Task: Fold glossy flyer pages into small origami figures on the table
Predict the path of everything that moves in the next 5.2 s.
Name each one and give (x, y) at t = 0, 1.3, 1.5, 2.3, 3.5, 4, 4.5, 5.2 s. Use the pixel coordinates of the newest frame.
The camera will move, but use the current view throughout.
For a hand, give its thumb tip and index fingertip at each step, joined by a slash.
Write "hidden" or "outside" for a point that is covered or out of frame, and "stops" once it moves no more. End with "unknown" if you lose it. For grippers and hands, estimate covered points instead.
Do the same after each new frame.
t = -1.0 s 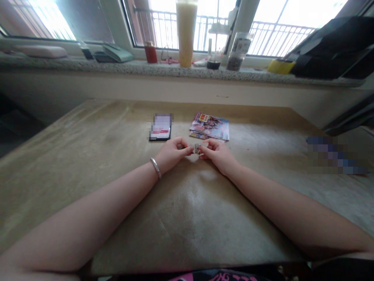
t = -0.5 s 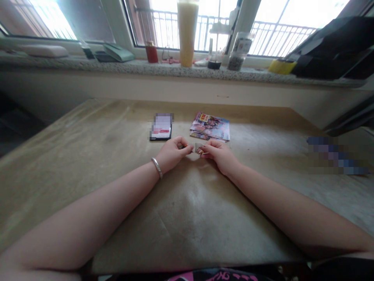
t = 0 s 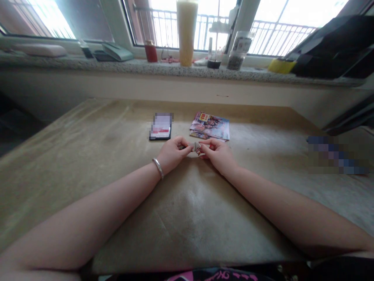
small folded origami figure: (197, 148) (196, 148) (196, 148) (195, 147) (197, 146) (197, 144) (198, 143) (198, 137)
left hand: (195, 147)/(189, 150) (194, 145)/(188, 150) (194, 144)/(187, 149) (194, 142)/(187, 148) (194, 140)/(191, 147) (193, 139)/(191, 146) (192, 138)/(192, 144) (183, 134)/(181, 141)
right hand: (196, 145)/(198, 146) (196, 148)/(200, 153) (197, 147)/(202, 152) (199, 146)/(203, 150) (204, 145)/(209, 150) (204, 143)/(207, 147) (203, 138)/(202, 141) (213, 127)/(217, 141)

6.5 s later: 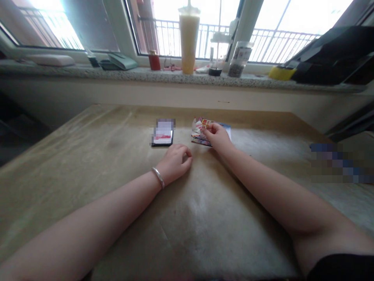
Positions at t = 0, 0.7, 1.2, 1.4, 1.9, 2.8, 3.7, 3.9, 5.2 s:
small folded origami figure: (200, 126) (184, 128) stops
glossy flyer sheet with red-bordered white back: (213, 133) (213, 133) (213, 133) (213, 133) (212, 130) (208, 149) (202, 170) (204, 171) (217, 185)
left hand: (192, 159)/(192, 159) (191, 161)/(190, 158) (191, 162)/(190, 158) (192, 162)/(191, 158) (192, 163)/(191, 159) (192, 161)/(194, 150) (190, 168)/(194, 154) (192, 174)/(194, 157) (198, 192)/(209, 179)
right hand: (200, 129)/(204, 130) (188, 125)/(189, 126) (199, 135)/(200, 127) (202, 138)/(203, 131) (206, 137)/(207, 139) (214, 162)/(213, 164) (224, 177)/(216, 179) (224, 180)/(218, 182) (218, 166)/(216, 168)

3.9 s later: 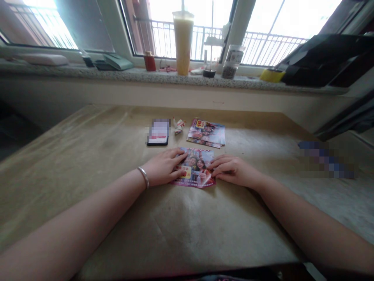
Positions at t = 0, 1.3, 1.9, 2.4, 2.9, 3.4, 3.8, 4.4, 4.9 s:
glossy flyer sheet with red-bordered white back: (196, 167) (207, 179) (204, 179) stops
left hand: (186, 171)/(188, 155) (191, 187)/(201, 175) (187, 180)/(197, 173) (190, 178)/(198, 173) stops
right hand: (216, 175)/(210, 178) (211, 163)/(209, 165) (204, 161)/(202, 164) (204, 162)/(203, 162) (208, 174)/(201, 169) (204, 172)/(196, 167) (204, 172)/(196, 167) (203, 173)/(197, 167) (204, 176)/(197, 167)

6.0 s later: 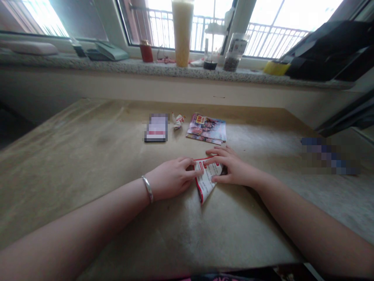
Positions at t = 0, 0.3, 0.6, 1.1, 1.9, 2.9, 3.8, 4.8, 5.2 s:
glossy flyer sheet with red-bordered white back: (207, 176) (207, 176) (207, 175) (208, 175) (209, 174) (209, 174) (210, 173) (201, 166) (201, 156)
left hand: (194, 180)/(204, 174) (193, 181)/(204, 174) (196, 184)/(206, 178) (193, 184)/(206, 178) (193, 183)/(206, 178) (192, 183)/(205, 177) (192, 182)/(206, 178) (190, 166)/(200, 161) (195, 173)/(204, 167)
right hand: (212, 180)/(204, 164) (212, 180)/(205, 164) (212, 182)/(205, 165) (215, 180)/(209, 162) (221, 168)/(220, 161) (227, 158)/(228, 159) (231, 155)/(230, 156) (215, 173)/(210, 173) (206, 166)/(204, 166)

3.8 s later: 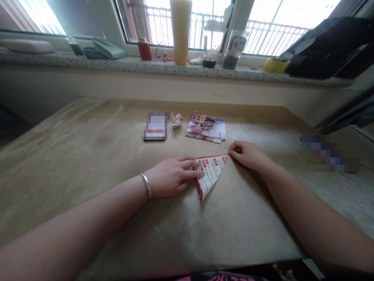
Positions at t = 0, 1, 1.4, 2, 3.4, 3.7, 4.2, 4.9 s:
glossy flyer sheet with red-bordered white back: (209, 172) (200, 164) (200, 155) (199, 154) (197, 157) stops
left hand: (191, 180)/(205, 176) (189, 164)/(199, 159) (195, 171)/(203, 165) (194, 172)/(204, 169) (177, 173)/(191, 170) (174, 172)/(186, 171) (169, 169)/(180, 173) (163, 168)/(173, 175)
right hand: (230, 153)/(230, 154) (214, 171)/(209, 171) (206, 165)/(203, 164) stops

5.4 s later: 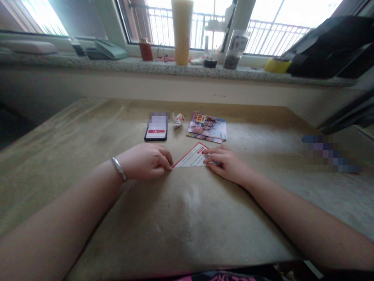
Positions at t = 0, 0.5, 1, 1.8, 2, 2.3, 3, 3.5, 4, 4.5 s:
glossy flyer sheet with red-bordered white back: (197, 157) (196, 156) (198, 156) (200, 156) (200, 156) (201, 156) (199, 158) (194, 165) (195, 171) (198, 167)
left hand: (162, 167)/(171, 174) (177, 168)/(188, 168) (176, 166)/(187, 168) (174, 166)/(182, 171) (173, 166)/(181, 171) (172, 166)/(178, 172) (175, 161)/(184, 152) (179, 167)/(188, 155) (181, 170)/(191, 160) (189, 174)/(192, 160)
right hand: (208, 164)/(205, 166) (207, 165)/(198, 168) (213, 165)/(205, 168) (229, 162)/(221, 167) (231, 160)/(224, 166) (240, 158)/(233, 164) (223, 163)/(217, 156) (218, 153)/(214, 153) (205, 170)/(199, 152) (206, 164)/(202, 156)

